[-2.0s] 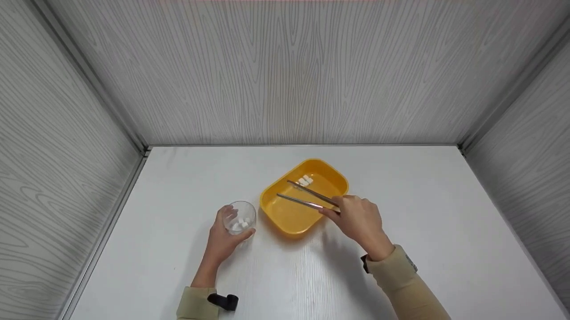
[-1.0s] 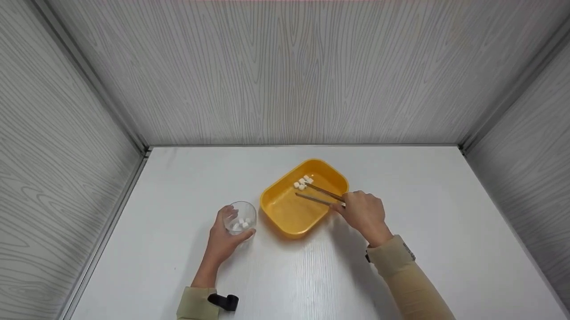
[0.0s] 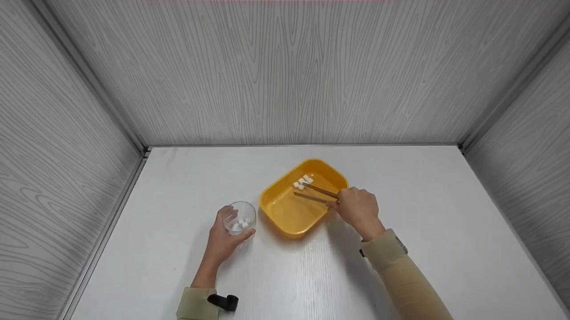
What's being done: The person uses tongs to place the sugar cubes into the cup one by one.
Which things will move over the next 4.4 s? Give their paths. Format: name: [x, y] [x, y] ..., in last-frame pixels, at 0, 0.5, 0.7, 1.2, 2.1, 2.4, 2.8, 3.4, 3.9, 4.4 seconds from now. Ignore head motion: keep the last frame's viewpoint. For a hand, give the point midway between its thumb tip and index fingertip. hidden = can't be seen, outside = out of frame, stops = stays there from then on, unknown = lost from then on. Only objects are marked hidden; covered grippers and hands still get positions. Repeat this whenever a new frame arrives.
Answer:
metal tongs: [320, 194] [319, 193] [319, 193] [319, 194] [321, 196] [319, 197] [315, 201] [300, 202] [282, 208] [276, 209]
white sugar cube: [301, 188] [301, 188] [301, 188] [299, 189] [298, 190] [297, 190] [291, 191] [274, 193] [254, 200] hidden
right hand: [331, 202] [331, 200] [331, 200] [329, 200] [331, 203] [330, 204] [327, 206] [318, 212] [302, 219] [295, 219]

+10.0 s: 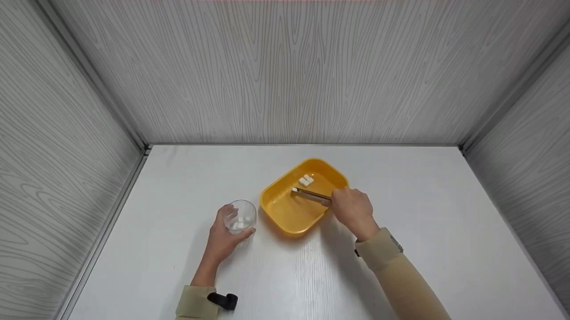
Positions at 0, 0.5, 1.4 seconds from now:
metal tongs: [313, 196] [309, 196] [279, 210]
white sugar cube: [294, 189] [288, 189] [251, 204]
right hand: [326, 200] [324, 204] [299, 219]

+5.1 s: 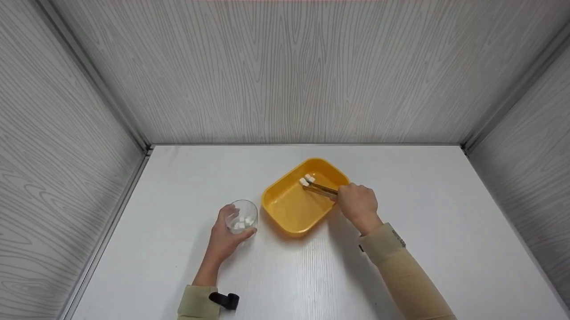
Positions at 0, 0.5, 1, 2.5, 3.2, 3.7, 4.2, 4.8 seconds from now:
metal tongs: [324, 189] [322, 191] [320, 193] [299, 199] [281, 207] [305, 194] [322, 192] [326, 191]
white sugar cube: [305, 184] [303, 186] [300, 187] [271, 192] hidden hidden hidden hidden
right hand: [334, 195] [334, 197] [333, 201] [316, 210] [301, 217] [321, 201] [335, 201] [341, 203]

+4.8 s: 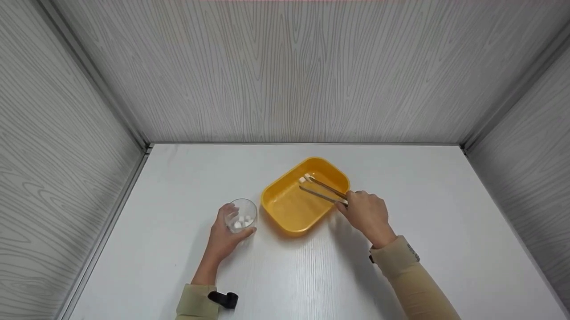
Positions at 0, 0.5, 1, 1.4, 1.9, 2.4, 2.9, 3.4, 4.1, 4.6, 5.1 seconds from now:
metal tongs: [326, 190] [324, 188] [321, 186] [318, 186] [318, 186] [318, 186] [318, 186] [318, 189] [315, 192] [304, 194] [285, 203]
white sugar cube: [302, 180] [302, 180] [302, 180] [302, 180] [302, 180] [302, 180] [301, 180] [299, 182] [293, 184] [280, 184] [258, 194]
right hand: [340, 202] [336, 199] [333, 196] [330, 195] [330, 193] [328, 193] [329, 193] [329, 196] [328, 200] [320, 205] [305, 213]

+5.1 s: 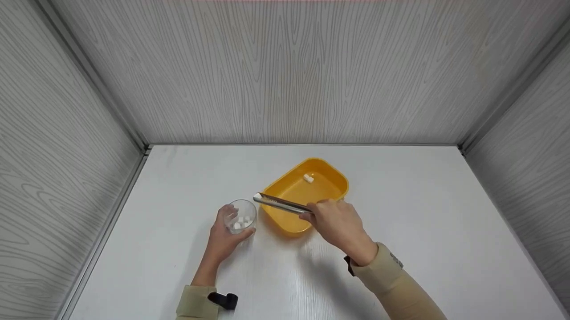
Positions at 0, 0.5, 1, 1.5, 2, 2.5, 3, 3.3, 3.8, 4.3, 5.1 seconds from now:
metal tongs: [284, 204] [276, 204] [296, 194] [314, 191] [326, 187] [329, 185] [328, 184] [327, 184] [325, 184] [326, 185] [322, 189]
right hand: [304, 214] [294, 216] [313, 207] [328, 202] [339, 199] [341, 195] [339, 193] [339, 191] [337, 191] [339, 192] [335, 198]

